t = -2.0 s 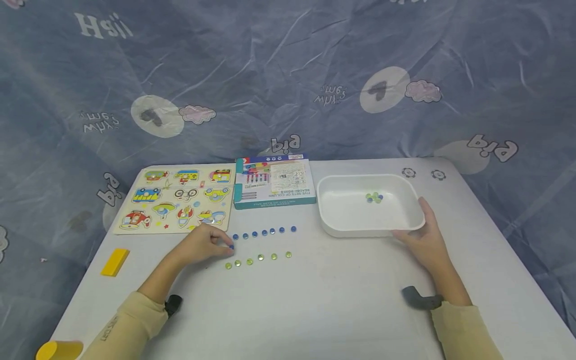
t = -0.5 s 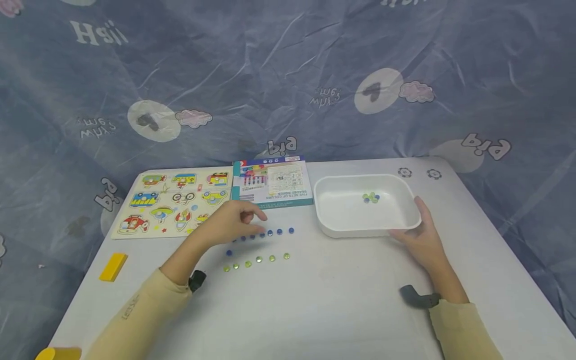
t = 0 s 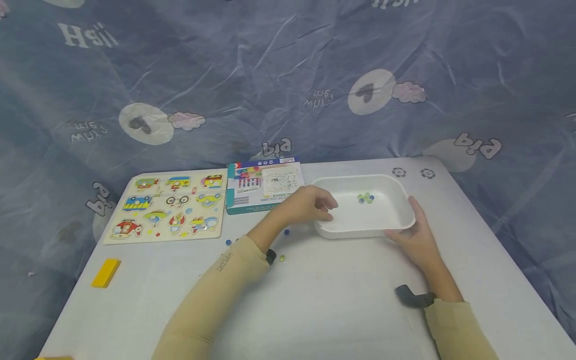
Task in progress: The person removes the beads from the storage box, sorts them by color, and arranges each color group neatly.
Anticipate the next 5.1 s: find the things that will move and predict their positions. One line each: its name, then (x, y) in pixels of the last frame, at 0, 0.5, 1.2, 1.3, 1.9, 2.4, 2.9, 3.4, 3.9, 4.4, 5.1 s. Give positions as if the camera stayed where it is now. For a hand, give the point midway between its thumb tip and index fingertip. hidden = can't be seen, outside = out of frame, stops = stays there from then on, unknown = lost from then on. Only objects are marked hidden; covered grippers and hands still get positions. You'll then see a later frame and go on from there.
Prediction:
green glass bead: hidden hidden hidden hidden hidden hidden (335, 201) (258, 222) (222, 282) (219, 287) (220, 288)
left hand: (340, 215) (353, 224) (356, 229) (354, 230) (358, 228) (368, 209) (345, 206) (267, 227) (230, 285) (228, 293) (230, 292)

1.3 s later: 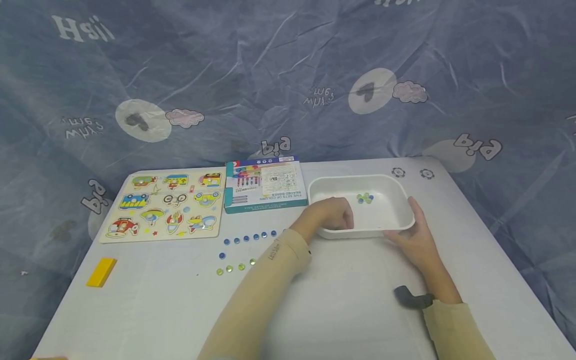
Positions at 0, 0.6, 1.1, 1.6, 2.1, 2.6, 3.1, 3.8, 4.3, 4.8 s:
green glass bead: hidden hidden hidden (335, 202) (257, 222) (220, 282) (217, 287) stops
left hand: (354, 230) (358, 229) (368, 209) (345, 207) (266, 227) (229, 285) (226, 293) (228, 292) (235, 276) (328, 220)

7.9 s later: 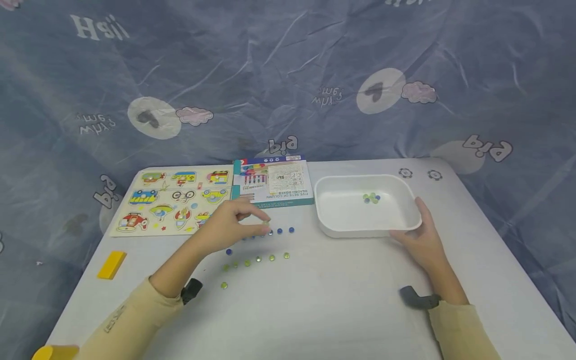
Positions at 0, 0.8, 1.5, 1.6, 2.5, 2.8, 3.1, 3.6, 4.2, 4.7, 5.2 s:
green glass bead: (268, 224) (237, 280) stops
blue glass bead: (367, 200) (367, 200) (367, 200) (367, 200) (367, 200) (367, 200) (367, 200) (367, 200) (368, 201) (369, 202) (377, 187)
left hand: (276, 226) (244, 283) (245, 284) (245, 284) (273, 256) (313, 240) (364, 211) (382, 198) (376, 202) (378, 204) (384, 188)

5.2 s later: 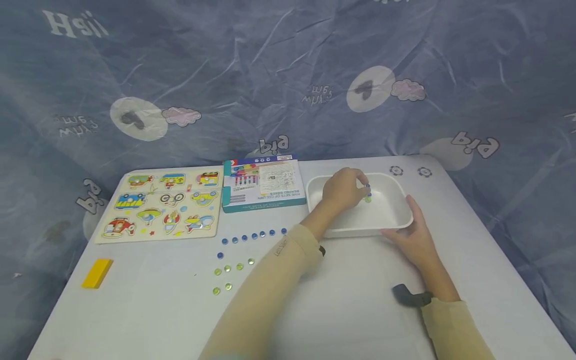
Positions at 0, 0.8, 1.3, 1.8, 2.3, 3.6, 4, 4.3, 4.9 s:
blue glass bead: (368, 186) (270, 201) (232, 239) (232, 250) stops
left hand: (376, 187) (278, 203) (239, 241) (239, 253) (239, 256) (361, 203) (376, 192) (371, 194) (369, 193)

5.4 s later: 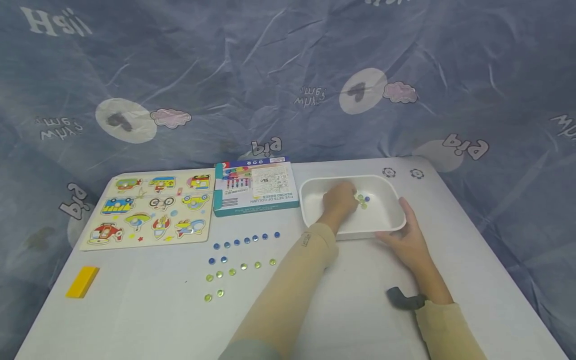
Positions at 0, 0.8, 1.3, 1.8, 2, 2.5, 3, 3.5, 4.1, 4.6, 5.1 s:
green glass bead: hidden hidden (363, 189) (355, 180) (318, 189) (240, 252) (238, 284) (237, 286) (236, 287) hidden hidden
left hand: (362, 197) (356, 201) (368, 193) (360, 181) (324, 191) (248, 256) (243, 287) (242, 288) (277, 247) (322, 213) (324, 220)

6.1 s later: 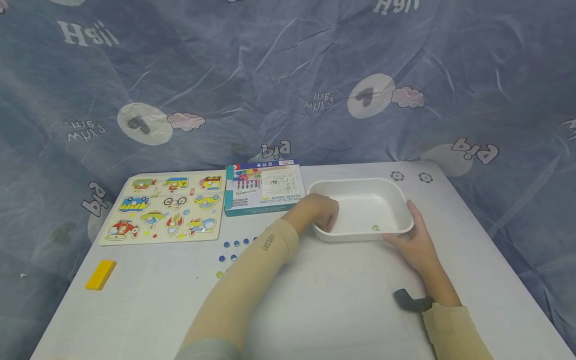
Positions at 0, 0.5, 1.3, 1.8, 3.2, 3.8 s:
blue glass bead: hidden hidden hidden hidden (351, 214) (283, 212)
left hand: (331, 230) (325, 220) (326, 221) (325, 225) (357, 219) (291, 215)

